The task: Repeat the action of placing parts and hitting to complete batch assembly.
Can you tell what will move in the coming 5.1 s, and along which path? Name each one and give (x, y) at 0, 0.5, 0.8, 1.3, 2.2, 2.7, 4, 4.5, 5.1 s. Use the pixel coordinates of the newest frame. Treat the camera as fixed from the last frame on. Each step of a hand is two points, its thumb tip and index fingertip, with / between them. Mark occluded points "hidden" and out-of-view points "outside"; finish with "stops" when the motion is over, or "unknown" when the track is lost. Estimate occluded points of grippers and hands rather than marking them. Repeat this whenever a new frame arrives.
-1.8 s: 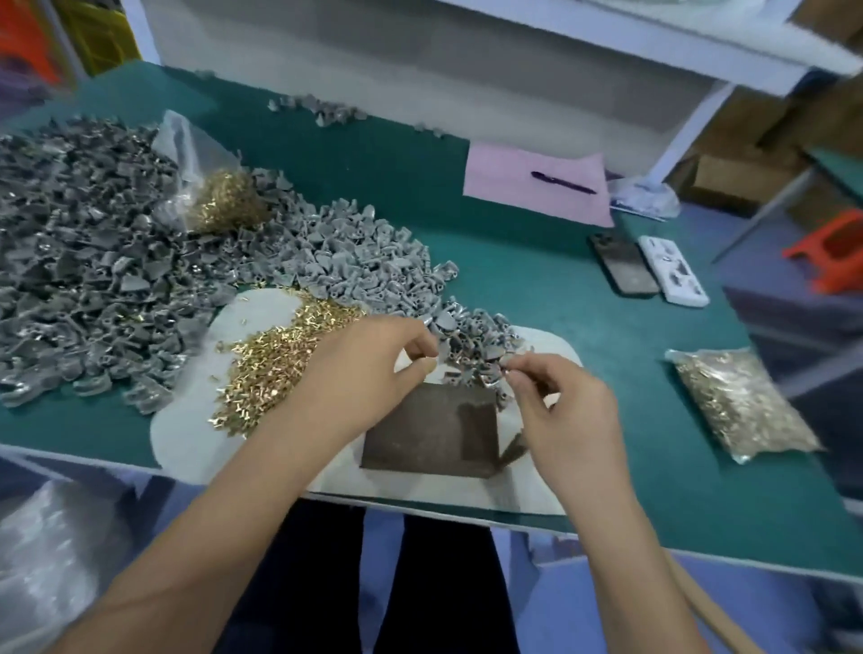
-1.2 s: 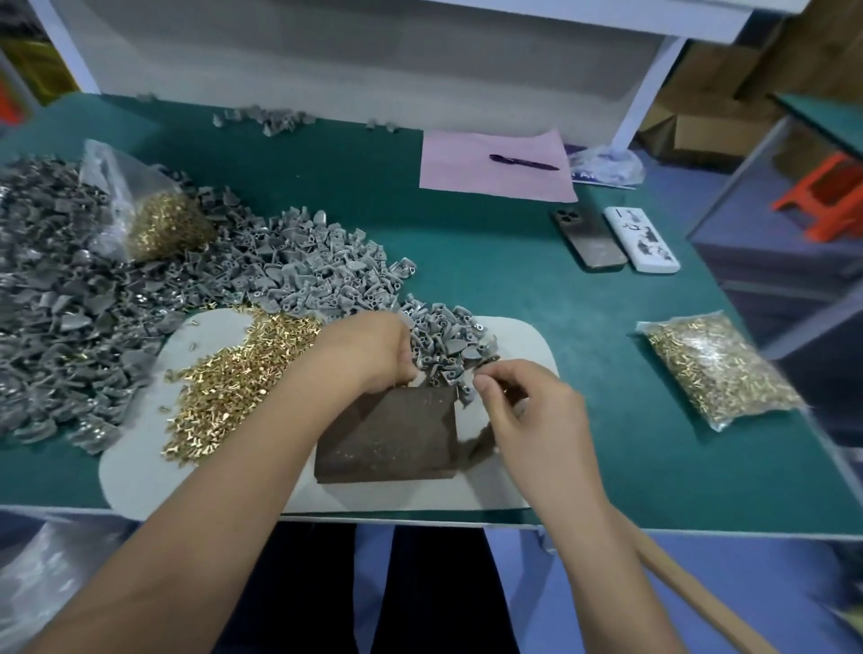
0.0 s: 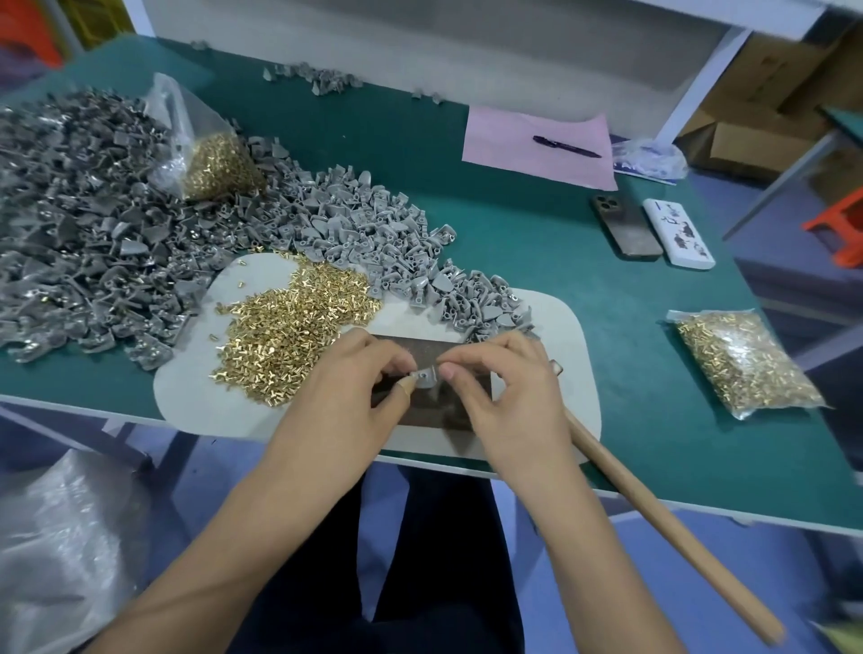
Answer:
hammer with wooden handle: (628, 485) (628, 485) (628, 485) (628, 485) (497, 348) (467, 353) (565, 408) (558, 433) (558, 433)
small grey plastic part: (425, 378) (413, 373) (412, 371) (423, 375) (429, 377) (429, 376) (431, 370) (313, 358) (146, 357)
left hand: (411, 382)/(415, 374) (406, 377)/(415, 366) (407, 375)/(417, 367) (409, 371)/(414, 370) (419, 370)/(420, 365) (423, 372)/(420, 365) (416, 367)/(416, 369) (302, 375)/(309, 370) (138, 367)/(137, 364)
right hand: (444, 366)/(441, 361) (426, 371)/(425, 382) (433, 384)/(434, 394) (491, 364)/(481, 355) (513, 354)/(492, 345) (486, 359)/(474, 344) (564, 409)/(560, 393) (324, 362)/(320, 360) (197, 336)/(195, 333)

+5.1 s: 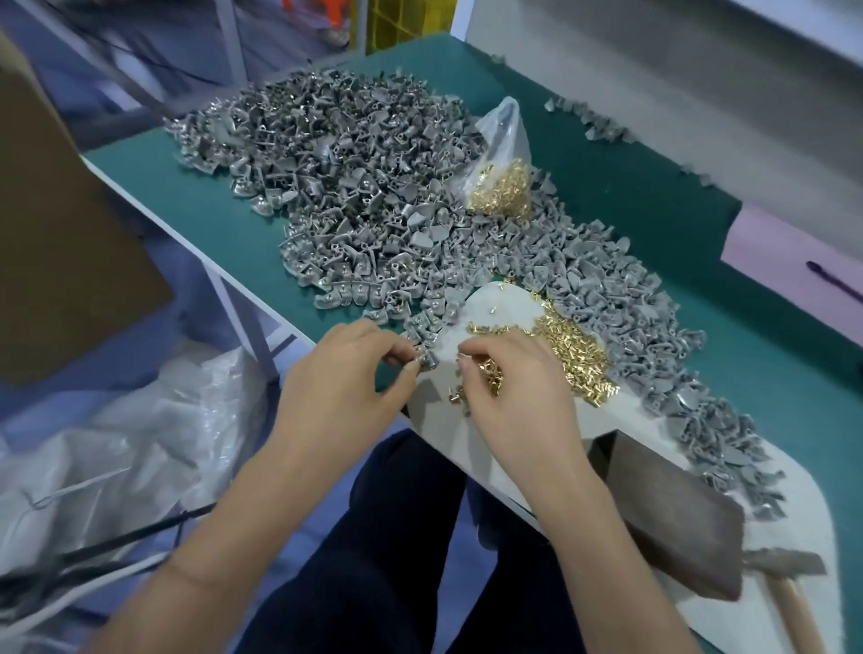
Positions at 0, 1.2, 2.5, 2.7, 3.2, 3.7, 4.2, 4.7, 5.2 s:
small grey plastic part: hidden hidden hidden hidden (743, 508) (687, 511) (688, 507) (690, 517) (705, 528)
left hand: (416, 364)/(414, 359) (513, 373)/(517, 373) (733, 498)/(742, 492) (737, 492)/(744, 481) (735, 506)/(736, 499) (695, 516)/(694, 502) (695, 520)/(688, 503) (695, 520)/(695, 506) (692, 520)/(694, 513)
right hand: (467, 356)/(461, 349) (531, 376)/(529, 374) (831, 550)/(829, 549) (832, 552)/(828, 551) (798, 539)/(803, 549) (699, 511)/(695, 507) (692, 520)/(688, 522) (701, 511)/(686, 523) (780, 603)/(810, 603)

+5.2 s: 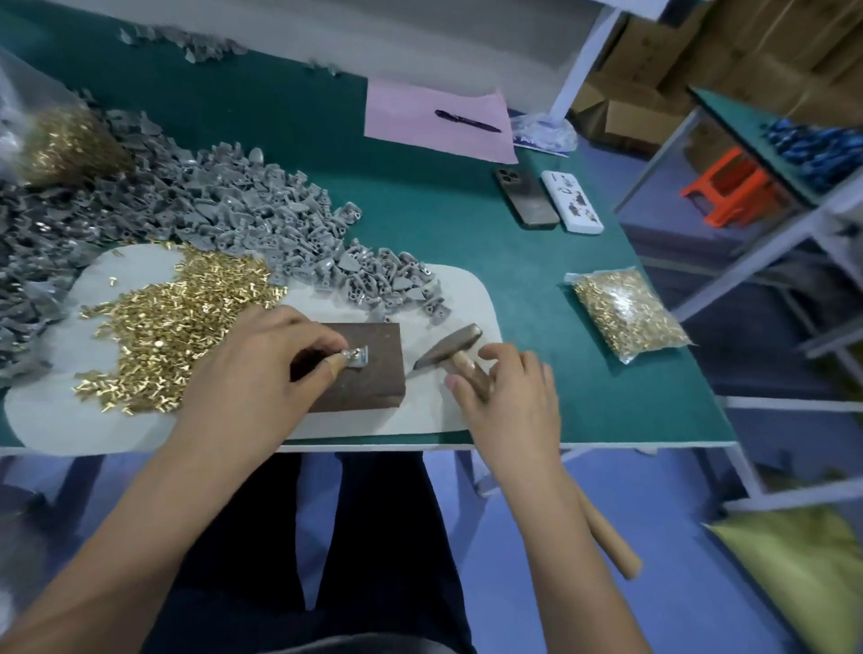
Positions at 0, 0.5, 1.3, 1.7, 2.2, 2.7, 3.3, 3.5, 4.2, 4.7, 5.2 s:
hammer with wooden handle: (469, 372) (407, 338) (397, 322) (400, 326) (559, 482) (468, 400) stops
small grey plastic part: (356, 357) (361, 357) (359, 356) (359, 357) (357, 356) (207, 381) (5, 385) (6, 369) hidden hidden hidden
left hand: (343, 358)/(343, 351) (348, 352)/(348, 344) (354, 346)/(351, 338) (354, 347)/(351, 341) (348, 347)/(348, 340) (206, 401)/(203, 383) outside outside (227, 325)/(216, 326) (413, 302)/(363, 300) (405, 319)/(381, 303)
right hand: (455, 373)/(478, 359) (428, 337)/(415, 349) (426, 328)/(424, 325) (419, 337)/(411, 331) (478, 388)/(468, 360) (215, 377)/(215, 376) (40, 360)/(56, 365) (44, 359)/(73, 361) (304, 273)/(294, 264) (452, 307)/(446, 307) (456, 311)/(450, 312)

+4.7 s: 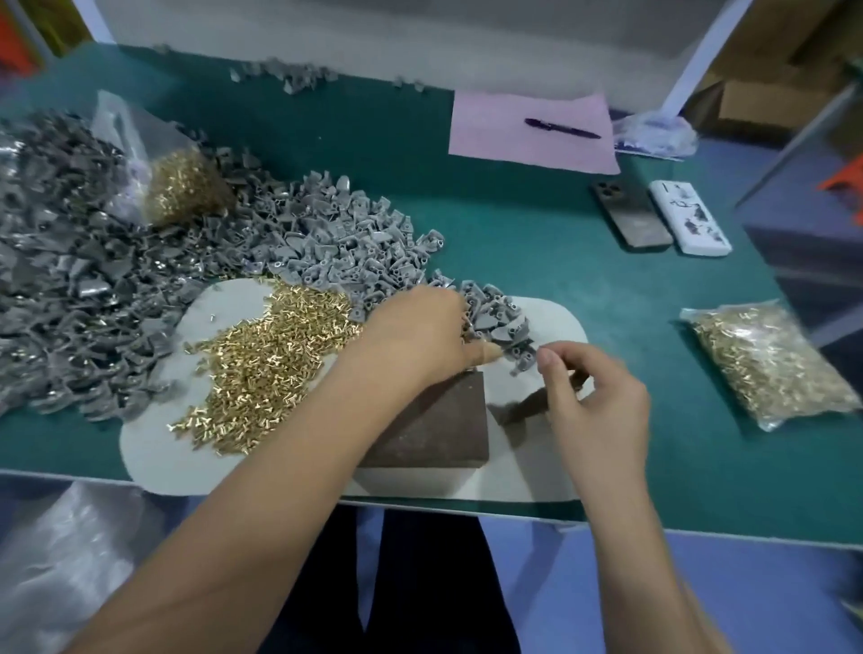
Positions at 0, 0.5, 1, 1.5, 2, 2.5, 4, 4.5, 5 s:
hammer with wooden handle: (526, 407) (526, 407) (526, 407) (526, 407) (526, 407) (526, 407) (576, 430) (516, 407) (484, 418)
small grey plastic part: hidden hidden (388, 368) (373, 429) (375, 425) (380, 423) (443, 426) stops
left hand: (498, 347)/(443, 343) (488, 363)/(463, 344) (405, 376)/(426, 343) (406, 442)/(396, 375) (363, 424)/(391, 391) (374, 421)/(383, 411) (434, 420)/(436, 410) stops
right hand: (544, 357)/(538, 358) (549, 363)/(543, 365) (480, 389)/(473, 393) (460, 404)/(451, 404) (407, 417)/(401, 417) (389, 416)/(384, 420) (574, 434)/(583, 423) (525, 414)/(513, 414) (498, 423)/(494, 399)

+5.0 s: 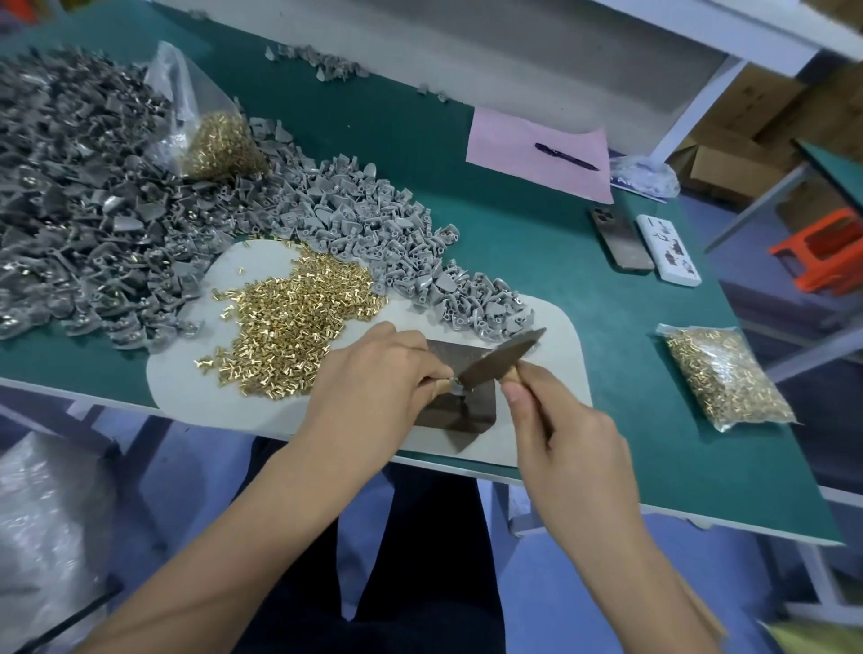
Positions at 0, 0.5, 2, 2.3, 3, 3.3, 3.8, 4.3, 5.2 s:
hammer with wooden handle: (510, 372) (518, 368) (646, 514) (614, 490) stops
small grey plastic part: (456, 387) (461, 386) (456, 382) (411, 371) (149, 345) (158, 321) hidden hidden hidden
left hand: (454, 378)/(457, 369) (453, 381)/(456, 372) (443, 380)/(446, 372) (394, 382)/(397, 369) (139, 361)/(137, 361) (138, 336)/(132, 331) (154, 338)/(158, 312) (167, 347)/(174, 329) (234, 395)/(205, 340)
right hand: (519, 380)/(512, 365) (522, 383)/(518, 365) (554, 425)/(539, 383) (426, 365)/(421, 347) (196, 339)/(198, 336) (186, 319)/(194, 325) (176, 350)/(180, 333) (218, 341)/(215, 341) (239, 317)/(228, 304)

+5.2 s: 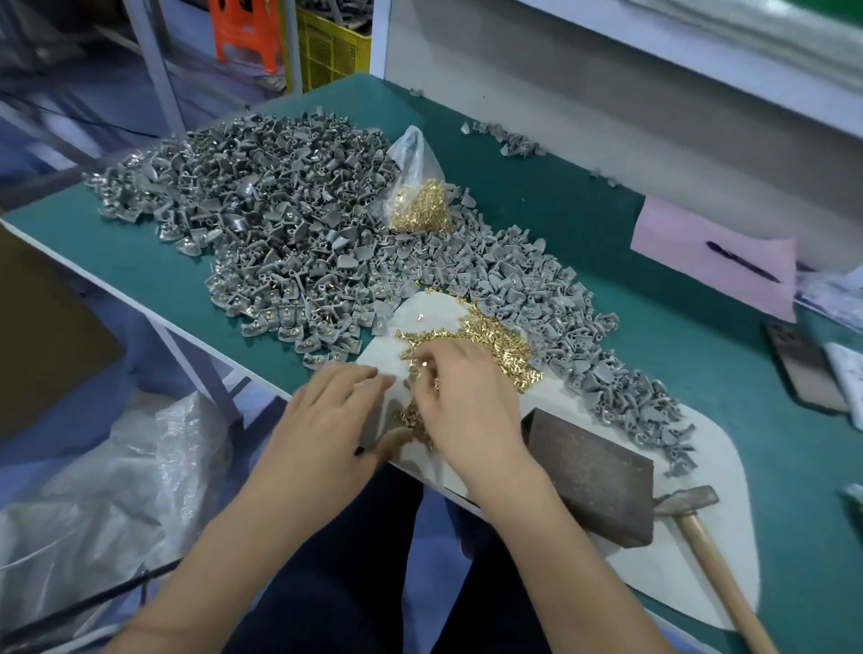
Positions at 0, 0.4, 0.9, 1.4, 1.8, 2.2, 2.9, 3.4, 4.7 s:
small grey plastic part: hidden hidden hidden (572, 366) (594, 360) (597, 397) (604, 476) (597, 472) (596, 472)
pile of loose brass rivets: (479, 351) (473, 366) (517, 356) (488, 364) stops
left hand: (406, 435)/(388, 376) (460, 422)/(439, 349) (522, 393)/(505, 336) (571, 369)/(579, 357) (592, 363)/(607, 349) (569, 458)/(593, 451) (602, 478)/(602, 464) (594, 469)/(597, 456) (593, 467)/(596, 455)
right hand: (424, 366)/(415, 351) (562, 392)/(562, 374) (641, 428)/(654, 402) (638, 415)/(655, 402) (653, 426)/(674, 415) (657, 478)/(702, 456) (612, 475)/(662, 439) (599, 464)/(635, 433) (607, 474)/(613, 487)

